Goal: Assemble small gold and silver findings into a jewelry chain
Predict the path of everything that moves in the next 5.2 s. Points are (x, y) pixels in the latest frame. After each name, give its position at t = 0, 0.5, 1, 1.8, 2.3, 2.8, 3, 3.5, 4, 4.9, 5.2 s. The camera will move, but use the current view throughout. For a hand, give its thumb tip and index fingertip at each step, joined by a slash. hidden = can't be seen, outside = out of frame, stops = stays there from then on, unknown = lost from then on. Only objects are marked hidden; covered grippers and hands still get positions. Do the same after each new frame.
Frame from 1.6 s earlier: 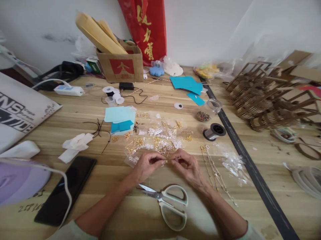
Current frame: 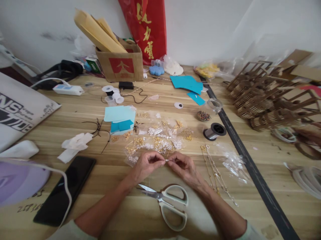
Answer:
left hand: (165, 163)/(164, 163) (165, 162)/(163, 163) (165, 162)/(163, 163) (164, 161)/(163, 162) (165, 163)/(164, 164) (166, 163)/(165, 164) (166, 163)/(165, 164) (166, 163)/(165, 161) (164, 165)/(169, 168) (164, 163)/(166, 168) (165, 164)/(166, 167)
right hand: (168, 162)/(169, 166) (169, 163)/(168, 165) (169, 164)/(168, 166) (169, 165)/(167, 167) (170, 163)/(163, 155) (168, 163)/(166, 165) (170, 161)/(168, 163) (170, 161)/(169, 162) (169, 161)/(169, 165) stops

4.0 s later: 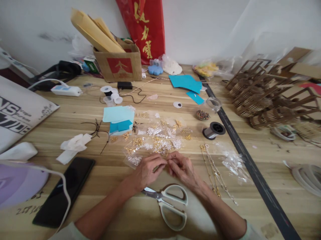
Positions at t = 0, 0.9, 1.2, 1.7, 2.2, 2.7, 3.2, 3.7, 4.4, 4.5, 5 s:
small ring clasp and bead on clear thread: (167, 161) (166, 162) (167, 162) (167, 164) (166, 164) (167, 166) (167, 166) (166, 167) (168, 167) stops
left hand: (163, 165)/(168, 168) (164, 163)/(165, 168) (164, 164)/(165, 167) (167, 167)/(165, 169) (164, 165)/(162, 167) (167, 166)/(163, 167) (169, 169)/(164, 168) (169, 169)/(164, 168) (164, 165)/(166, 169) stops

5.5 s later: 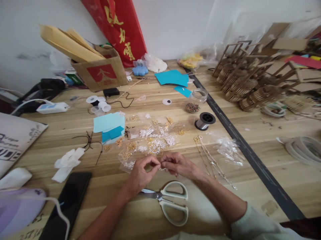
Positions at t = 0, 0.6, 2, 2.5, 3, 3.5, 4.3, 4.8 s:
right hand: (160, 164)/(162, 167) (160, 167)/(161, 161) (161, 165)/(158, 160) (161, 163)/(158, 167) stops

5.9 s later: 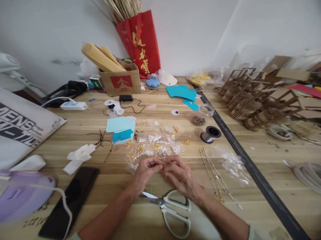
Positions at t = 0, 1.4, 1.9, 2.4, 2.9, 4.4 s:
right hand: (167, 173)/(163, 174) (168, 169)/(166, 174) (169, 167)/(168, 172) (168, 167)/(168, 171) (169, 165)/(170, 167) (169, 168)/(170, 173)

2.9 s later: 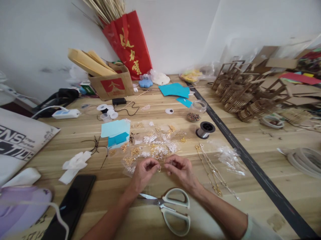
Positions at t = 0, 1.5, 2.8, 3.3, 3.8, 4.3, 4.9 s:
right hand: (164, 165)/(165, 167) (165, 168)/(166, 172) (165, 169)/(168, 174) (165, 169)/(167, 175) (165, 169)/(167, 174) (165, 171)/(167, 176) (164, 170)/(167, 177)

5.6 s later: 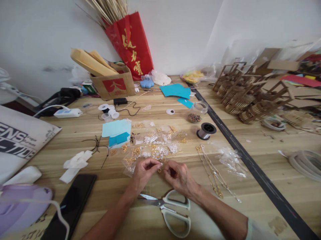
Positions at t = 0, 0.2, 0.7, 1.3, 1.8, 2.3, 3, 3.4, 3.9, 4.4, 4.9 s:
left hand: (161, 166)/(160, 167) (160, 166)/(161, 167) (160, 167)/(161, 167) (160, 166)/(161, 168) (160, 167)/(160, 167) (160, 167)/(162, 168) (161, 169)/(163, 171) (162, 170)/(162, 171) (164, 171)/(163, 172) stops
right hand: (164, 171)/(168, 177) (165, 172)/(168, 177) (164, 170)/(166, 177) (163, 172)/(166, 178) (164, 173)/(166, 178) (164, 172)/(167, 178) (162, 169)/(162, 163) (161, 170)/(159, 167) (162, 169)/(164, 170) stops

